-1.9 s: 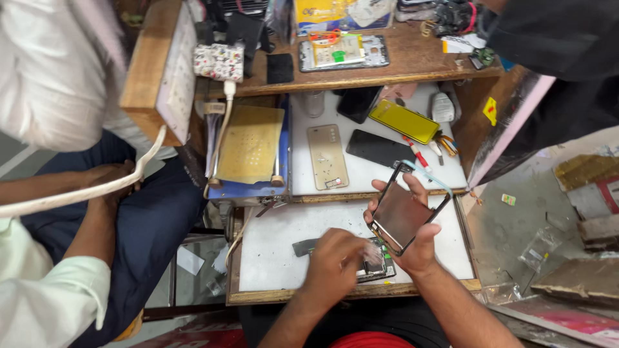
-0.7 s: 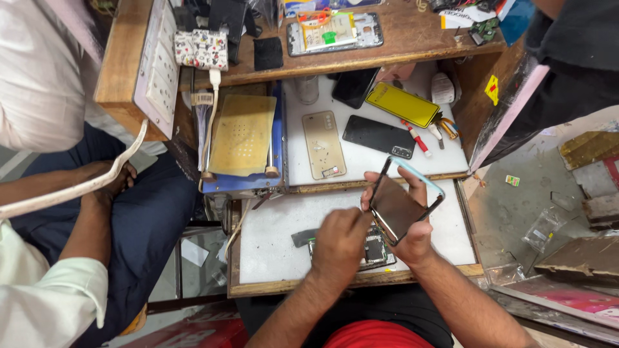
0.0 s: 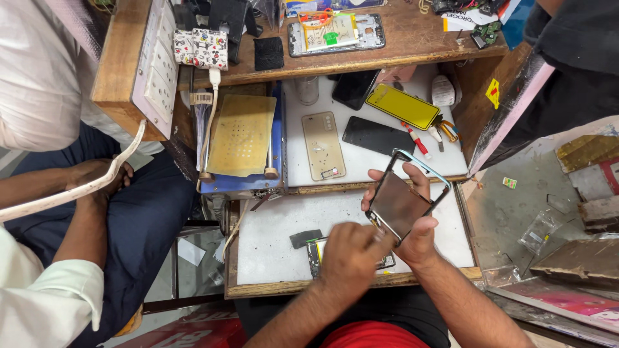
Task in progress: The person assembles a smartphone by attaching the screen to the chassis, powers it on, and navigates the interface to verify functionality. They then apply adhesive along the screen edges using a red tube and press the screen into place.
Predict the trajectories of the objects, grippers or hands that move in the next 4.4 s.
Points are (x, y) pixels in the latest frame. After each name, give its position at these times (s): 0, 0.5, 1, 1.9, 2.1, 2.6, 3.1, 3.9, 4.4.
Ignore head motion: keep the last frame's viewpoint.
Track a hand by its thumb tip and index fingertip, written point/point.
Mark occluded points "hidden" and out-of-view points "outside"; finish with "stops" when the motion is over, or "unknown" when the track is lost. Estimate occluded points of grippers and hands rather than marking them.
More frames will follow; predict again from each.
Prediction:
blue-edged phone housing frame: (405, 198) (405, 199) (409, 199) (349, 241) (347, 248) (335, 242) (317, 237) (349, 254) (353, 276)
crumpled pink patterned cloth: (378, 235) (379, 238) (341, 214) (296, 214) stops
left hand: (372, 241)/(389, 230) (376, 246)/(393, 235) (336, 225)/(348, 212) (311, 258)/(345, 241) (317, 268)/(348, 243) (329, 276)/(319, 240) (308, 260)/(310, 230) (337, 279)/(342, 250) (342, 297)/(345, 276)
right hand: (434, 224)/(403, 165) (435, 227)/(407, 167) (438, 221)/(406, 165) (346, 244)/(342, 208) (344, 255)/(341, 212) (399, 222)/(392, 204) (342, 278)/(334, 248) (395, 261)/(389, 241) (370, 337)/(354, 311)

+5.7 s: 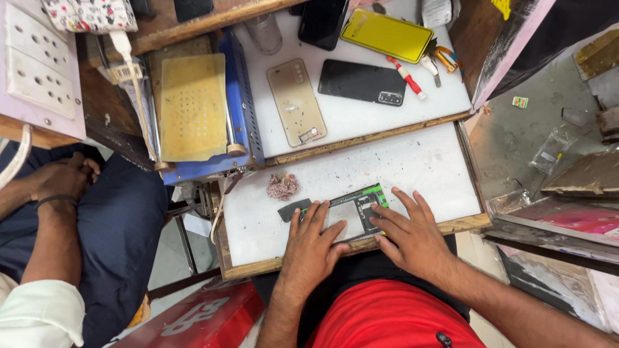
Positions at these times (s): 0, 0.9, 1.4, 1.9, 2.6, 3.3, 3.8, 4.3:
blue-edged phone housing frame: (348, 218) (345, 221) (356, 213) (358, 215) (352, 223) (384, 267) (393, 224) (371, 260)
smartphone body with screen: (350, 217) (349, 240) (373, 225) (387, 218) (377, 242) (414, 242) (427, 199) (341, 258)
left hand: (348, 249)/(344, 222) (350, 245)/(346, 221) (359, 232)/(349, 217) (366, 231)/(359, 195) (364, 204)/(361, 196) (378, 224)/(379, 236) (333, 216)/(342, 204) (349, 232)/(353, 223)
right hand: (378, 239)/(375, 220) (373, 235)/(365, 214) (405, 219)/(398, 206) (385, 227)/(387, 211) (391, 228)/(400, 198) (403, 222)/(386, 228) (441, 193)/(430, 206) (402, 225)/(381, 217)

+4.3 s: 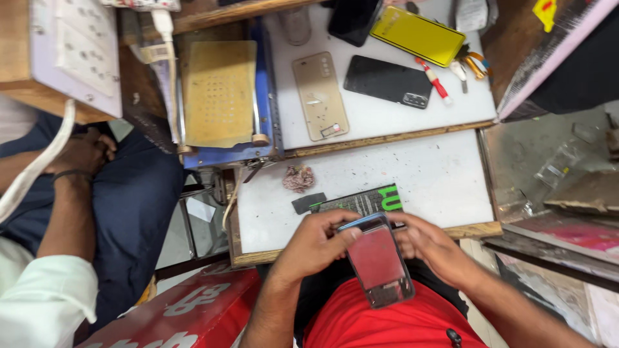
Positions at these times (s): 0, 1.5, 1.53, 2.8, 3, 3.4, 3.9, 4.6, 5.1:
blue-edged phone housing frame: (377, 261) (373, 241) (373, 239) (340, 206) (340, 204) (346, 206) (371, 214) (389, 215) (367, 211)
smartphone body with screen: (377, 261) (373, 243) (373, 240) (339, 211) (339, 209) (345, 211) (371, 221) (389, 217) (367, 215)
left hand: (357, 233)/(362, 224) (341, 215)/(352, 223) (339, 214)/(349, 223) (328, 209)/(326, 198) (328, 212)/(324, 201) (346, 224)/(344, 209) (356, 231)/(354, 213) (372, 239)/(364, 219) (359, 216)/(359, 207)
right hand: (410, 229)/(388, 219) (380, 237)/(368, 228) (378, 237)/(368, 224) (369, 228)/(368, 204) (367, 226)/(369, 205) (362, 223)/(364, 195) (379, 224)/(374, 201) (415, 204)/(409, 191) (371, 214)/(366, 202)

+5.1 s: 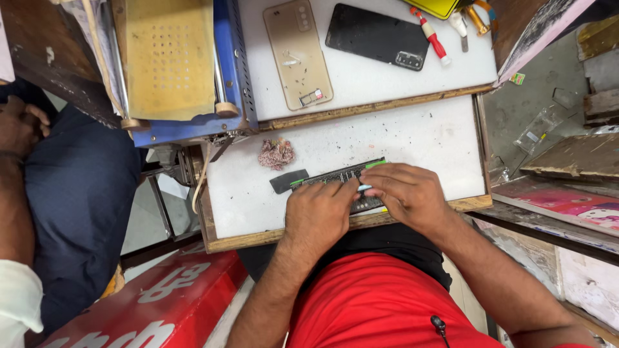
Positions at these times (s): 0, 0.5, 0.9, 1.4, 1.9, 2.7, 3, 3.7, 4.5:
blue-edged phone housing frame: (364, 188) (342, 194) (337, 196) (352, 202) (358, 201) (353, 199) (347, 186) (346, 189) (342, 192)
smartphone body with screen: (364, 191) (342, 197) (337, 200) (352, 206) (358, 204) (355, 203) (347, 186) (346, 189) (342, 192)
left hand: (355, 193)/(355, 183) (338, 200)/(332, 189) (330, 203)/(327, 191) (349, 214)/(345, 195) (356, 216)/(346, 190) (344, 218)/(340, 191) (343, 195)/(344, 184) (342, 200)/(347, 183) (343, 208)/(341, 190)
right hand: (368, 190)/(363, 177) (352, 201)/(347, 180) (353, 202)/(348, 185) (361, 208)/(356, 189) (362, 205)/(358, 192) (384, 196)/(377, 178) (403, 162)/(392, 132) (377, 189)/(369, 175) (368, 215)/(363, 188)

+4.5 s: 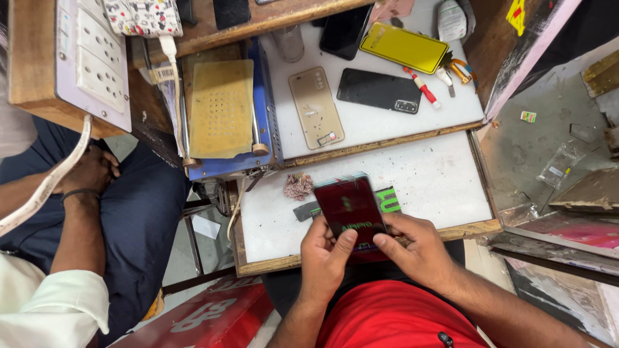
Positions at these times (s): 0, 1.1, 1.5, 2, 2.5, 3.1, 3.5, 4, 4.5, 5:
blue-edged phone housing frame: (352, 217) (344, 211) (341, 217) (342, 219) (348, 221) (355, 224) (337, 212) (341, 213) (352, 219) (359, 217)
smartphone body with screen: (352, 217) (344, 211) (341, 217) (342, 219) (348, 221) (355, 224) (337, 212) (341, 213) (352, 219) (359, 217)
left hand: (352, 231)/(350, 215) (313, 224)/(364, 201) (307, 227)/(367, 211) (305, 230)/(369, 216) (314, 229)/(375, 216) (322, 226)/(381, 222) (305, 215)/(359, 205) (307, 213)/(362, 204) (316, 217)/(376, 210) (323, 219)/(382, 209)
right hand: (377, 238)/(371, 214) (380, 244)/(362, 229) (376, 240)/(362, 236) (371, 278)/(393, 226) (384, 288)/(382, 255) (387, 223)/(389, 185) outside/(407, 310) (376, 296)/(381, 276) (377, 255)/(390, 194) (368, 242)/(379, 179)

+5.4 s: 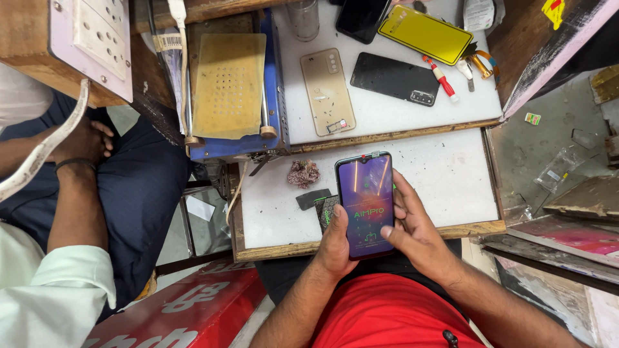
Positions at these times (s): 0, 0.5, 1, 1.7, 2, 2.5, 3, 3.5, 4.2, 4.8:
left hand: (334, 205)/(391, 199) (331, 205)/(391, 202) (327, 205)/(386, 200) (326, 203)/(385, 200) (322, 201)/(385, 200) (334, 212)/(391, 209) (335, 208)/(394, 212) (325, 208)/(382, 196) (331, 213)/(387, 206) (329, 212)/(379, 199)
right hand: (385, 230)/(394, 171) (376, 238)/(395, 172) (380, 243)/(390, 172) (383, 249)/(397, 176) (372, 262)/(388, 188) (394, 230)/(406, 178) (402, 204)/(403, 165) (378, 245)/(390, 175) (391, 207)/(391, 164) (391, 214)/(389, 174)

